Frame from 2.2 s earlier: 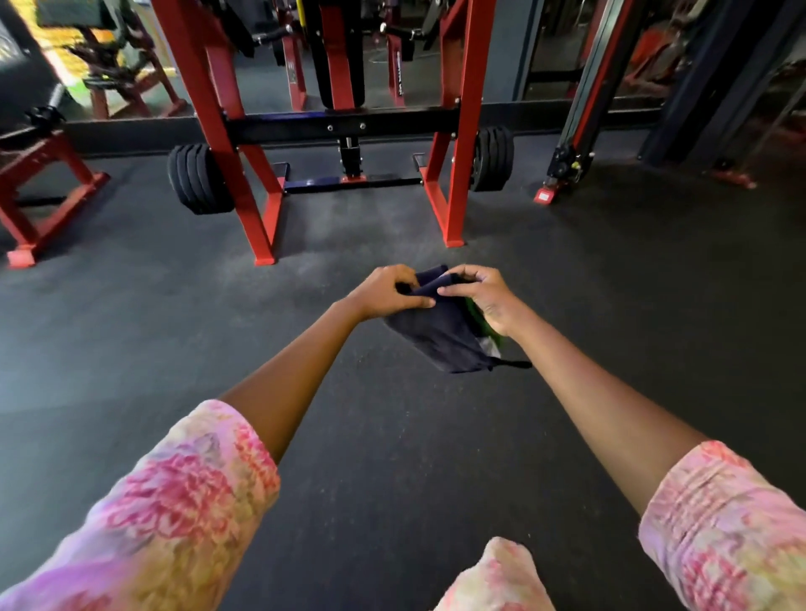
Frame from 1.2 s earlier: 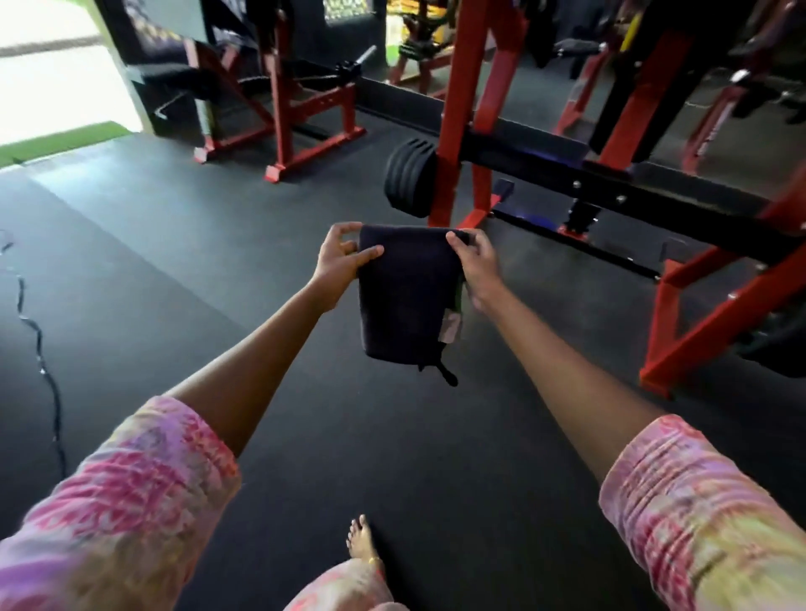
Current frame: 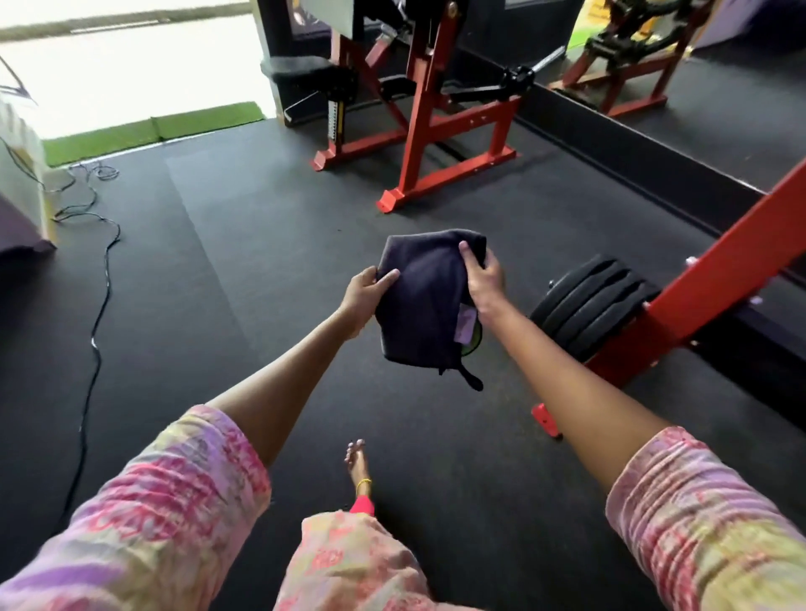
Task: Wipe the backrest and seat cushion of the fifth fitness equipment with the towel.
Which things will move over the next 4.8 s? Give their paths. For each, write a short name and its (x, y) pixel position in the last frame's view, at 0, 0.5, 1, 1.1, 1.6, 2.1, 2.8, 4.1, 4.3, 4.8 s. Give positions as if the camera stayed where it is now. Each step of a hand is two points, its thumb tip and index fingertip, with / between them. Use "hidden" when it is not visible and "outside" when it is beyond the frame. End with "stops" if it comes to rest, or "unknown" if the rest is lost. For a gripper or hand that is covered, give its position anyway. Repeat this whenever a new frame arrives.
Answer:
navy and green towel: (428, 300) (422, 161) (476, 93) (493, 83) (540, 61) (620, 47) (705, 43) outside outside outside
left hand: (396, 272)/(393, 289) (399, 125)/(403, 147) (465, 70)/(459, 78) (484, 52)/(479, 63) (540, 39)/(537, 50) (623, 33)/(626, 28) (705, 34)/(707, 27) outside outside outside
right hand: (462, 249)/(460, 250) (437, 145)/(447, 135) (494, 83)/(503, 81) (514, 68)/(521, 74) (560, 52)/(561, 50) (637, 34)/(642, 35) (720, 44)/(726, 35) outside outside outside

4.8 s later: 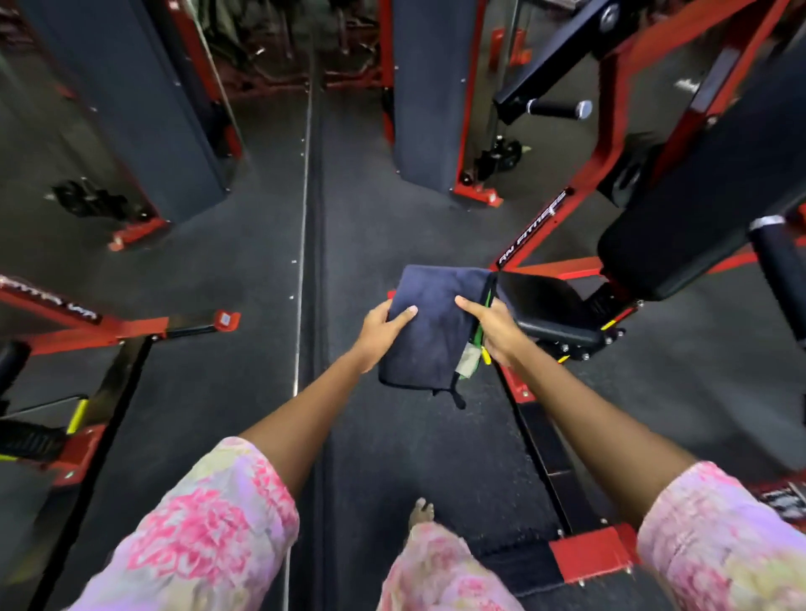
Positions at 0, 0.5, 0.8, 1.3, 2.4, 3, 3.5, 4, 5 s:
navy and green towel: (436, 328) (516, 205) (565, 189) (664, 147) outside outside outside outside outside
left hand: (414, 312)/(414, 311) (503, 183)/(492, 194) (549, 171)/(546, 173) (657, 129)/(651, 129) outside outside outside outside outside
right hand: (451, 304)/(451, 293) (542, 187)/(546, 185) (588, 174)/(591, 170) (698, 131)/(703, 128) outside outside outside outside outside

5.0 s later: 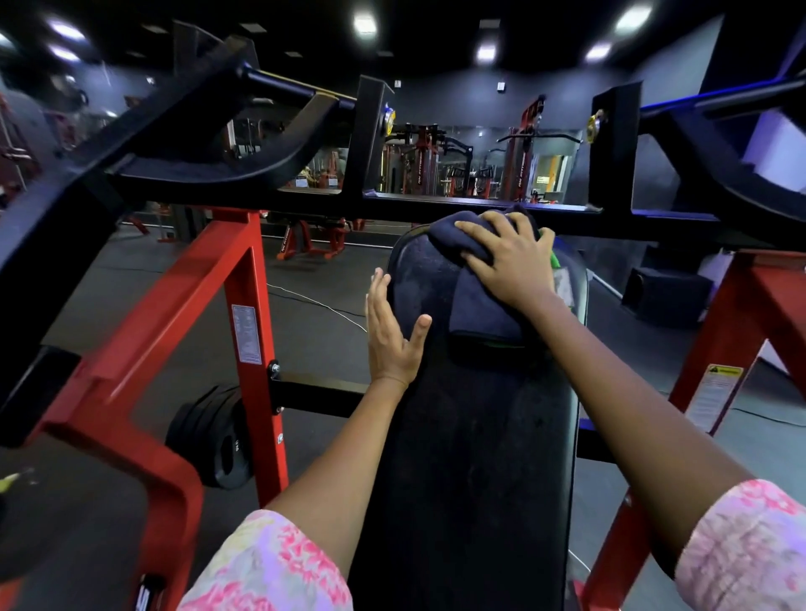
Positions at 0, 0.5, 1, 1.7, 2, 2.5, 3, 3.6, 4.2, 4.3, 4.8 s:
navy and green towel: (500, 277) (523, 315) (474, 333) (451, 356) (472, 323) (499, 339) (528, 357) (582, 323) (546, 285) (551, 299) (543, 350)
left hand: (425, 305)/(388, 275) (400, 299)/(382, 280) (391, 297)/(380, 284) (372, 299)/(361, 284) (373, 296)/(363, 282) (431, 309)/(413, 280) (434, 308)/(414, 281) stops
right hand: (462, 250)/(461, 220) (494, 293)/(492, 257) (436, 332)/(414, 299) (405, 365)/(392, 343) (431, 325)/(414, 303) (456, 338)/(439, 303) (486, 356)/(465, 323) (548, 338)/(512, 309) (518, 256)/(514, 221) (539, 262)/(548, 225) (533, 324)/(544, 294)

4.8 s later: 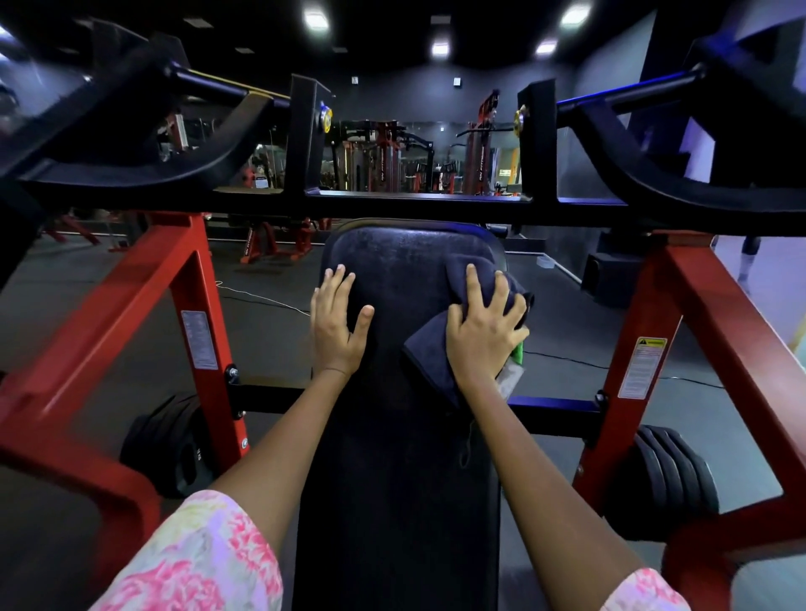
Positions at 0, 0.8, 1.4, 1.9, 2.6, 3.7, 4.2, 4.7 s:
navy and green towel: (469, 331) (435, 397) (459, 301) (398, 291) (373, 290) (381, 436) (392, 475) (392, 355)
left hand: (364, 296)/(350, 275) (341, 290)/(349, 276) (339, 291)/(353, 277) (337, 346)/(340, 320) (316, 382)/(311, 360) (267, 426)/(289, 417) (271, 432)/(302, 425) (274, 435)/(297, 424)
right hand: (456, 308)/(468, 280) (403, 387)/(389, 351) (443, 281)/(446, 246) (369, 297)/(344, 271) (343, 306)/(328, 291) (359, 467)/(324, 451) (375, 504)/(345, 496) (362, 372)/(339, 348)

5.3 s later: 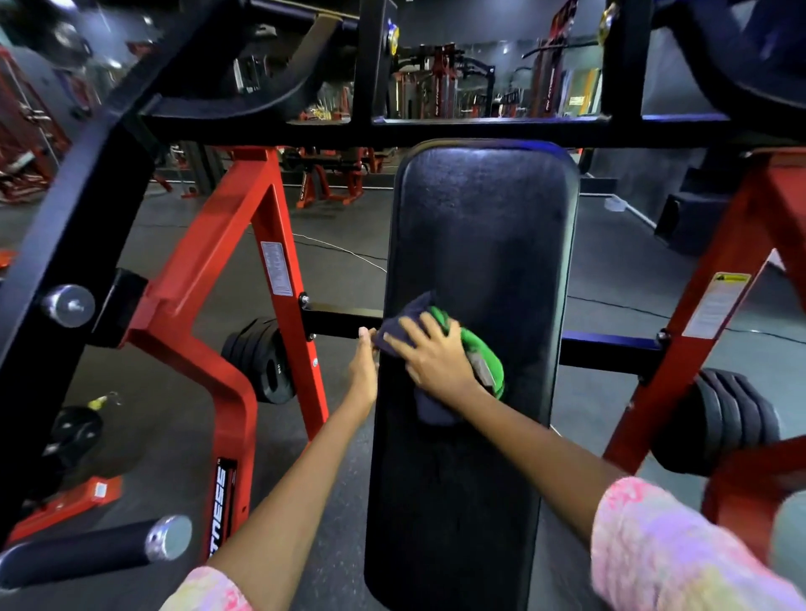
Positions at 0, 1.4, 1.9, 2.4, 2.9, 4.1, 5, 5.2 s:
navy and green towel: (441, 358) (535, 398) (547, 379) (512, 415) (463, 442) (437, 408) (448, 516) (440, 497)
left hand: (360, 333)/(376, 332) (444, 362)/(450, 308) (461, 346)/(460, 310) (446, 350)/(454, 314) (396, 461)/(403, 419) (374, 483)/(373, 435) (355, 484)/(373, 467) (352, 493)/(367, 470)
right hand: (409, 381)/(390, 356) (507, 412)/(484, 384) (515, 379)/(500, 347) (493, 398)/(489, 361) (438, 433)/(426, 399) (414, 411)/(397, 376) (421, 516)/(401, 486) (411, 493)/(399, 459)

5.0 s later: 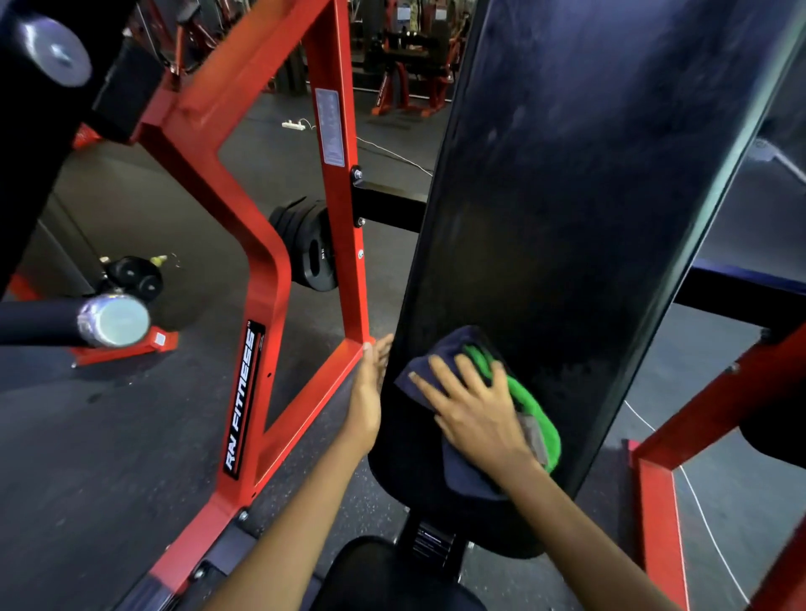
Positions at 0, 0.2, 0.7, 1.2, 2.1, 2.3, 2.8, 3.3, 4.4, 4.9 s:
navy and green towel: (479, 411) (474, 385) (467, 388) (487, 417) (586, 428) (585, 471) (595, 471) (612, 455) (529, 529) (529, 536)
left hand: (371, 348)/(396, 337) (365, 358)/(389, 341) (358, 354)/(386, 339) (360, 354)/(384, 340) (465, 362)/(450, 318) (503, 345)/(497, 300) (504, 349)/(504, 300) (505, 348)/(502, 303) (436, 439)/(442, 404) (421, 448)/(386, 408)
right hand: (444, 405)/(426, 363) (437, 373)/(430, 330) (427, 374)/(413, 343) (447, 411)/(426, 385) (539, 411)/(519, 371) (541, 444)/(525, 402) (554, 445)/(546, 399) (572, 427)/(568, 384) (495, 516)/(469, 480) (494, 529)/(467, 494)

